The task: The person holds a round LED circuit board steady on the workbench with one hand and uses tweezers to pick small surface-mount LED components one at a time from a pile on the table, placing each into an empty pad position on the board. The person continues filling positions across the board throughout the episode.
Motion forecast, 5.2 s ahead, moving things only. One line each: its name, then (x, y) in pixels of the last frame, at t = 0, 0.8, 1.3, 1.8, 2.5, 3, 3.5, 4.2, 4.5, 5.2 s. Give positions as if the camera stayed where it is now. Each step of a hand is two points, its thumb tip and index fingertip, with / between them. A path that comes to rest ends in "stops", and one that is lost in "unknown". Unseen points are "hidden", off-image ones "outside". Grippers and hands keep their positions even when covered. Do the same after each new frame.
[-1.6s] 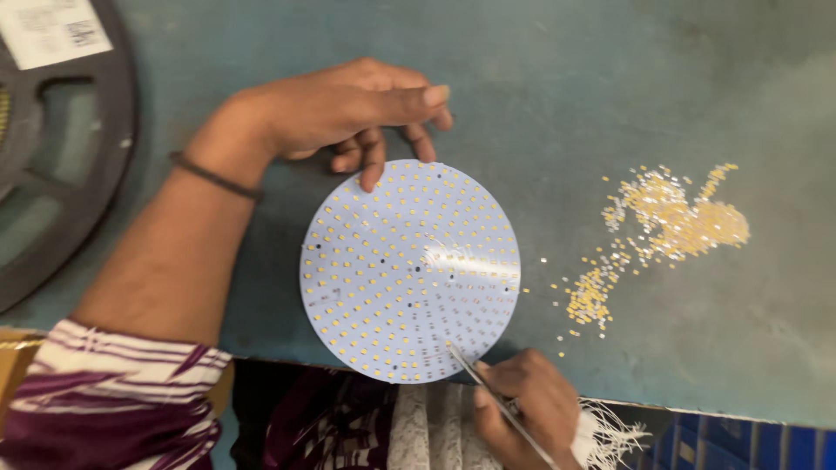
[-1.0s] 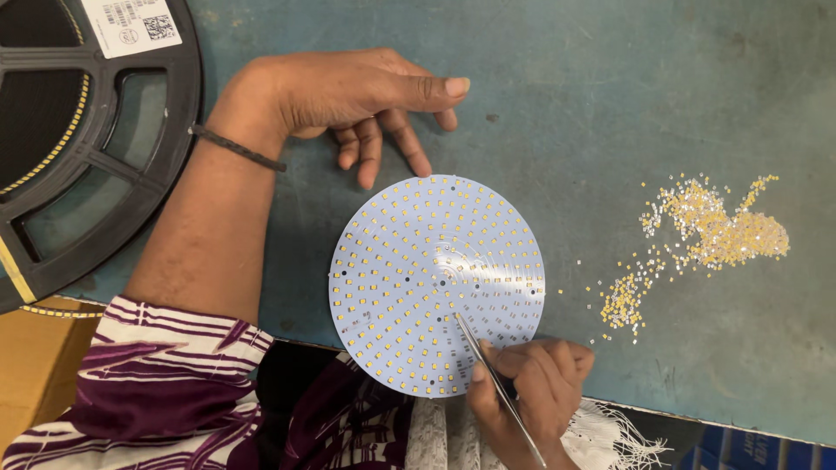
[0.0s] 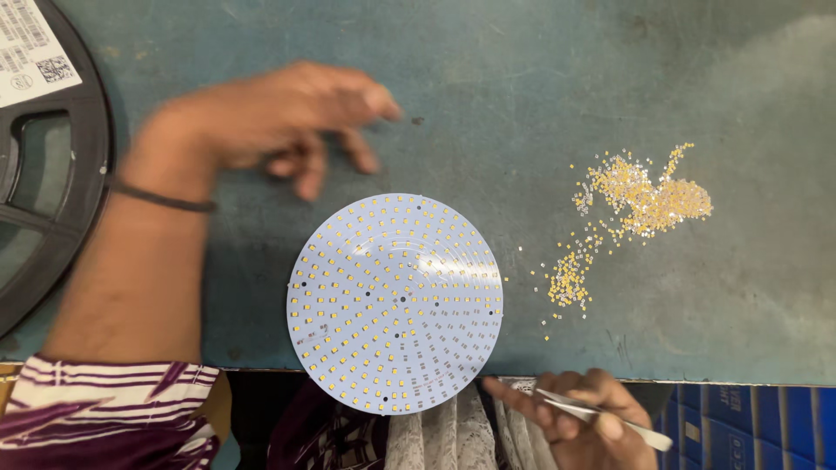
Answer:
round white LED circuit board: (395, 303) (372, 283) (370, 287) (390, 293) stops
metal tweezers: (601, 416) (592, 363) (557, 345) (509, 352) (477, 384) (580, 349) (570, 349) (489, 388) (483, 389) (592, 388)
tiny yellow LED chip: (536, 289) (536, 289) (519, 271) (418, 303) (407, 308) hidden hidden hidden hidden hidden
tiny yellow LED chip: hidden hidden hidden hidden hidden (525, 299) (514, 288) (428, 326) (427, 326) hidden
left hand: (392, 97)/(399, 118) (361, 84)/(376, 109) (363, 93)/(373, 120) (397, 119)/(403, 143) (397, 125)/(398, 147) (370, 132)/(389, 148) (374, 129)/(393, 143) (385, 122)/(401, 139) (387, 121)/(400, 138) (339, 131)/(364, 143)
right hand: (607, 415)/(583, 413) (565, 338)/(572, 331) (526, 325)/(542, 317) (479, 346)/(488, 329) (451, 360)/(462, 351) (557, 322)/(570, 317) (537, 326)/(553, 322) (461, 365)/(476, 359) (455, 363)/(467, 356) (564, 364)/(583, 365)

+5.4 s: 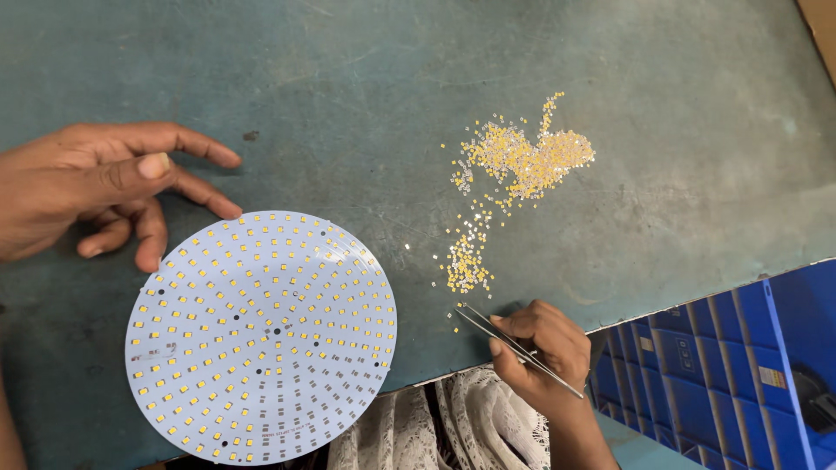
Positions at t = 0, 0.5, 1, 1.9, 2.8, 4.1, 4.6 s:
metal tweezers: (521, 351) (525, 347) (488, 369) (489, 370) (527, 365) (546, 330) (505, 358)
tiny yellow LED chip: (460, 305) (464, 300) (418, 326) hidden hidden hidden hidden
left hand: (166, 158)/(221, 161) (185, 156)/(225, 158) (193, 155)/(246, 158) (197, 153)/(246, 155) (184, 164)/(227, 157) (193, 168)/(241, 166) (193, 169)/(235, 168)
right hand: (489, 335)/(508, 329) (493, 327)/(512, 327) (454, 352)/(471, 348) (452, 360)/(468, 348) (494, 355)/(509, 346) (509, 290)/(518, 286) (474, 336)/(492, 336)

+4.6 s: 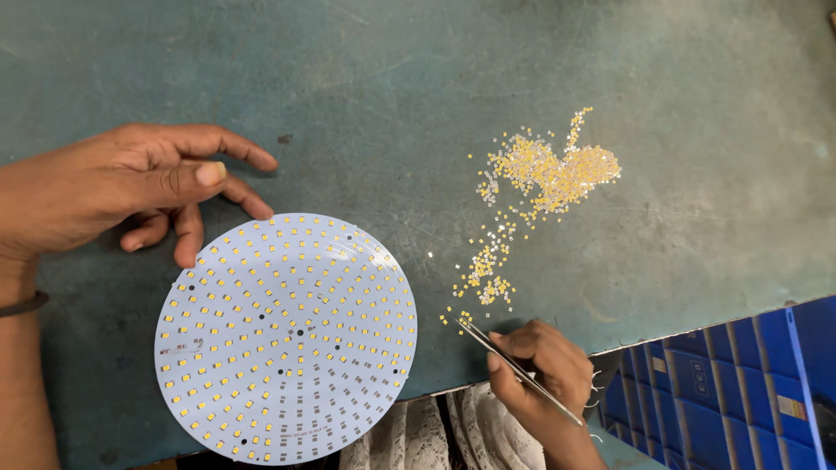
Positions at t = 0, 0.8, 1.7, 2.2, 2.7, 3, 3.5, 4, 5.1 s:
metal tweezers: (520, 372) (506, 375) (459, 399) (515, 372) (519, 370) (513, 372) (440, 400) (512, 365) (512, 392)
tiny yellow LED chip: (460, 321) (442, 323) (380, 357) hidden hidden hidden hidden hidden hidden
tiny yellow LED chip: hidden hidden hidden (451, 320) (454, 318) (447, 321) (370, 352) hidden hidden
left hand: (226, 169)/(263, 169) (235, 170)/(272, 168) (237, 163)/(285, 159) (231, 167)/(273, 167) (233, 169)/(274, 168) (237, 169)/(284, 161) (245, 165)/(284, 163) (227, 171)/(270, 173) (231, 167)/(275, 168)
right hand: (489, 348)/(508, 348) (472, 357)/(490, 353) (431, 387)/(445, 373) (483, 352)/(506, 349) (489, 347)/(511, 350) (477, 352)/(498, 354) (406, 389)/(425, 379) (488, 345)/(502, 342) (478, 378)/(495, 371)

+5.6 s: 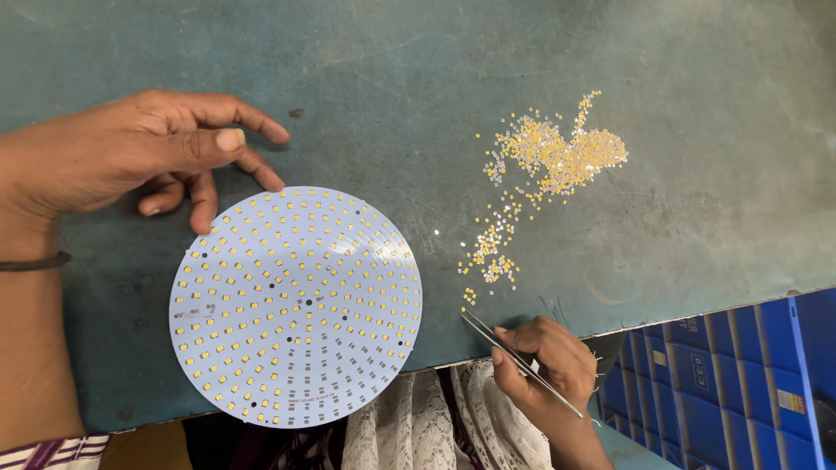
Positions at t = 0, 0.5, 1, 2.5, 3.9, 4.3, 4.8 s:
metal tweezers: (522, 364) (520, 366) (466, 397) (520, 354) (522, 342) (488, 372) (463, 400)
tiny yellow LED chip: (462, 309) (462, 308) (399, 347) hidden hidden hidden hidden
tiny yellow LED chip: hidden hidden hidden (465, 296) (467, 289) (426, 320) (397, 351)
left hand: (240, 138)/(278, 145) (248, 139)/(286, 143) (255, 131)/(291, 136) (250, 137)/(281, 141) (244, 133)/(280, 141) (248, 136)/(287, 138) (260, 125)/(296, 127)
right hand: (495, 344)/(515, 345) (494, 345)/(512, 345) (439, 383)/(455, 374) (491, 333)/(509, 335) (498, 321)/(512, 320) (459, 352)/(478, 351) (434, 383)/(448, 375)

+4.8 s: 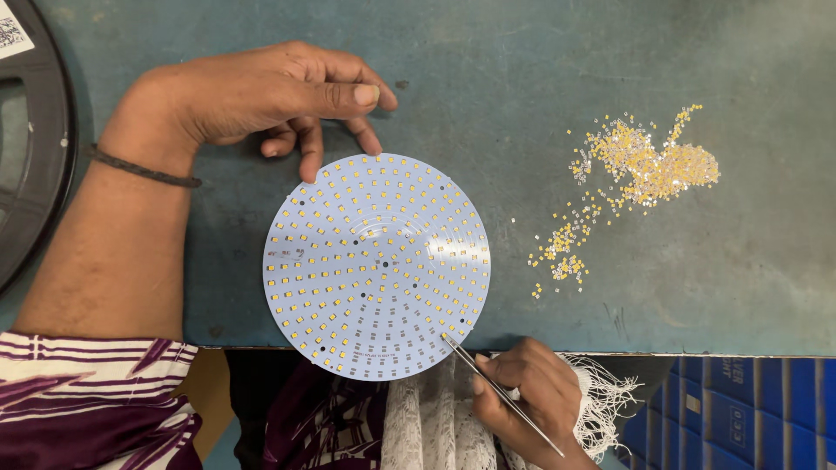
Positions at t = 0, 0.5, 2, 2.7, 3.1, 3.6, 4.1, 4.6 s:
metal tweezers: (503, 396) (501, 397) (530, 393) (488, 398) (563, 368) (559, 371) (558, 369) (507, 410)
tiny yellow LED chip: hidden hidden (472, 329) (431, 334) hidden hidden hidden hidden
tiny yellow LED chip: hidden hidden hidden hidden (517, 300) (509, 304) (510, 302) (450, 345)
left hand: (368, 94)/(388, 103) (367, 93)/(387, 100) (353, 104)/(377, 110) (357, 100)/(379, 109) (334, 104)/(360, 114) (339, 102)/(362, 114) (350, 102)/(370, 111) (362, 100)/(380, 108)
right hand: (475, 373)/(492, 368) (477, 376)/(494, 374) (500, 364)/(519, 363) (466, 373)/(481, 366) (538, 342)/(560, 348) (534, 347)/(553, 351) (534, 344)/(553, 350) (480, 388)/(495, 382)

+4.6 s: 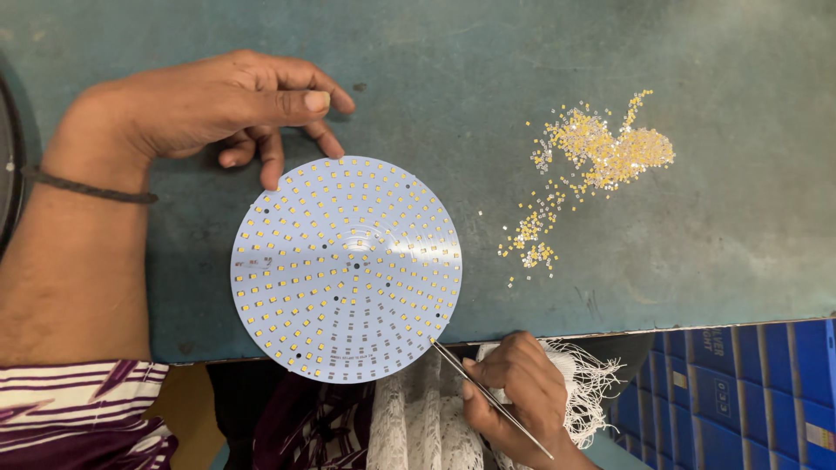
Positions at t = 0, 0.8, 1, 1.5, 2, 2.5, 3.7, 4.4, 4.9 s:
metal tweezers: (492, 399) (529, 392) (562, 382) (543, 333) (563, 333) (558, 341) (551, 353) (480, 362) (472, 366)
tiny yellow LED chip: hidden hidden hidden (510, 287) (510, 287) (510, 287) (510, 287) (406, 319) (398, 320)
left hand: (321, 105)/(344, 112) (320, 99)/(344, 112) (303, 101)/(327, 113) (274, 74)/(298, 88) (167, 246)/(172, 190) (174, 261)/(148, 224) (169, 286)/(140, 257) (198, 258)/(170, 227) (206, 262)/(179, 230)
right hand: (465, 381)/(478, 374) (496, 380)/(504, 367) (552, 376)/(537, 366) (563, 329)/(558, 354) (536, 314)/(547, 309) (533, 318)/(552, 323) (522, 333)/(544, 331) (446, 350)/(466, 343) (441, 352)/(461, 347)

